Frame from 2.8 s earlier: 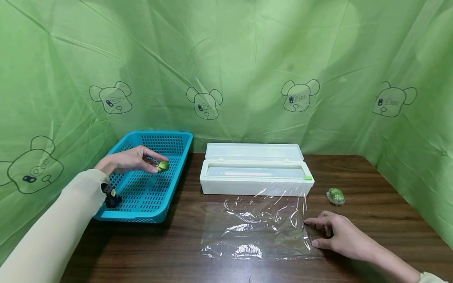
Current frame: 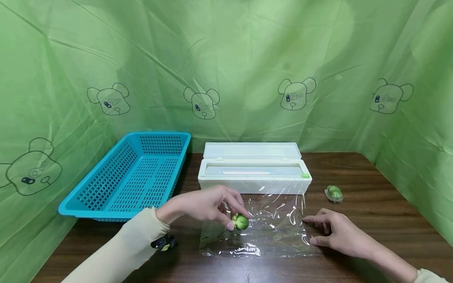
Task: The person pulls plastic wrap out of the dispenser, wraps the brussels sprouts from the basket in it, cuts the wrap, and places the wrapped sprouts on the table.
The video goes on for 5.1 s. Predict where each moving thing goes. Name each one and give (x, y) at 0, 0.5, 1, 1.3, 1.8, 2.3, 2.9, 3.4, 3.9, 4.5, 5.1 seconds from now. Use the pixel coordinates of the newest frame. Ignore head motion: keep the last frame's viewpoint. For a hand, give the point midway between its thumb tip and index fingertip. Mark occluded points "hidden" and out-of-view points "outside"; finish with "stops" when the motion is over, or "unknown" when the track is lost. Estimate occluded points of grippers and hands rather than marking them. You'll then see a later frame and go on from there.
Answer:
brussels sprout: (241, 222) (252, 232) (258, 237) (258, 236) (259, 237) (258, 237) (258, 232) stops
clear plastic wrap sheet: (256, 226) (256, 226) (256, 226) (256, 226) (256, 226) (256, 226) (256, 226) (256, 226) (256, 226) (257, 219) (259, 216)
left hand: (241, 226) (252, 236) (258, 242) (258, 241) (258, 241) (258, 243) (258, 235) (257, 237) (252, 235) (205, 259) (205, 242)
right hand: (307, 233) (306, 232) (306, 232) (306, 232) (306, 232) (307, 233) (307, 234) (308, 234) (310, 239) (316, 261) (317, 246)

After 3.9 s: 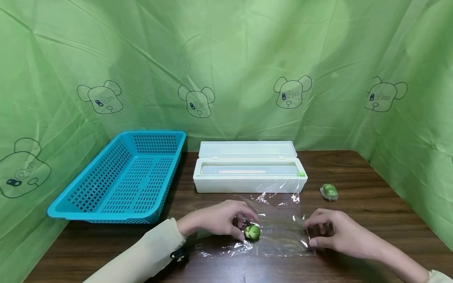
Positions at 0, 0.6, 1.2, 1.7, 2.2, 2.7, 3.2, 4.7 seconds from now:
clear plastic wrap sheet: (259, 223) (254, 223) (255, 219) (254, 218) (254, 218) (255, 217) (253, 215) (252, 213)
left hand: (249, 235) (201, 261) (201, 243) (204, 230) (223, 231) (250, 235) (252, 231) (250, 230)
right hand: (306, 238) (312, 260) (313, 245) (307, 234) (304, 230) (286, 230) (256, 238) (252, 228)

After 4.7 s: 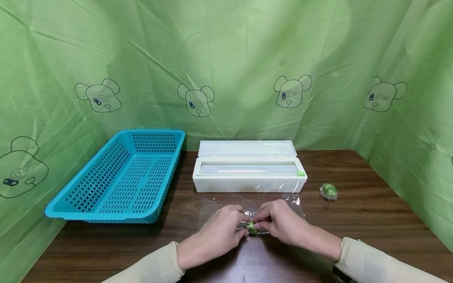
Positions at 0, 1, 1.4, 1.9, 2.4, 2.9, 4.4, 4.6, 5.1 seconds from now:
brussels sprout: (252, 228) (251, 223) (251, 222) (250, 219) (251, 217) (250, 213) (250, 205) stops
clear plastic wrap sheet: (253, 214) (252, 210) (252, 208) (251, 207) (251, 206) (251, 205) (251, 201) stops
left hand: (250, 230) (250, 224) (249, 221) (248, 220) (248, 222) (248, 216) (246, 209) (246, 207) (247, 204)
right hand: (252, 228) (252, 223) (251, 223) (250, 221) (250, 217) (252, 216) (251, 209) stops

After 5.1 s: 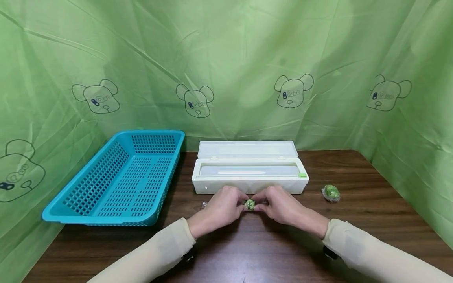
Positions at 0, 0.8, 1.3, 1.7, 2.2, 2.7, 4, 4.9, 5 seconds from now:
clear plastic wrap sheet: (250, 201) (250, 201) (251, 202) (256, 204) (262, 203) stops
left hand: (248, 207) (247, 205) (248, 203) (248, 200) (268, 192) (293, 181) (307, 176) stops
right hand: (251, 209) (251, 209) (256, 204) (284, 182) (306, 176) (307, 176) (300, 178) stops

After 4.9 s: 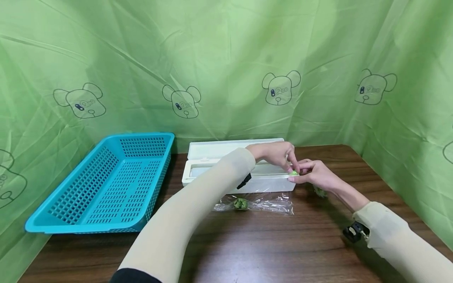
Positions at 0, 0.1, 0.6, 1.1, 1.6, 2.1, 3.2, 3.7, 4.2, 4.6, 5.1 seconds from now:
green sliding cutter tab: (294, 173) (292, 173) (291, 173) (288, 172) (277, 173) (265, 174) (235, 176) (217, 177) (205, 177) (196, 178) (192, 178)
left hand: (295, 174) (294, 174) (292, 174) (290, 174) (278, 174) (266, 175) (236, 176) (216, 177) (205, 178) (195, 178) (191, 179)

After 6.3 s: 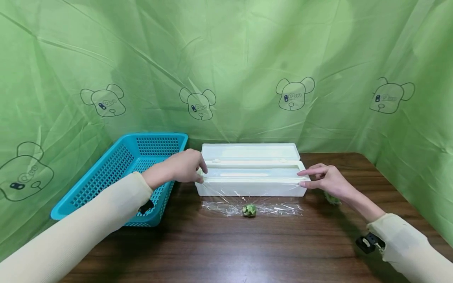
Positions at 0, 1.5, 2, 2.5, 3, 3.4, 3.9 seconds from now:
left hand: (203, 179) (207, 181) (207, 184) (205, 190) (203, 194) (204, 197) (206, 202)
right hand: (300, 179) (301, 181) (302, 183) (305, 189) (304, 195) (304, 196) (304, 201)

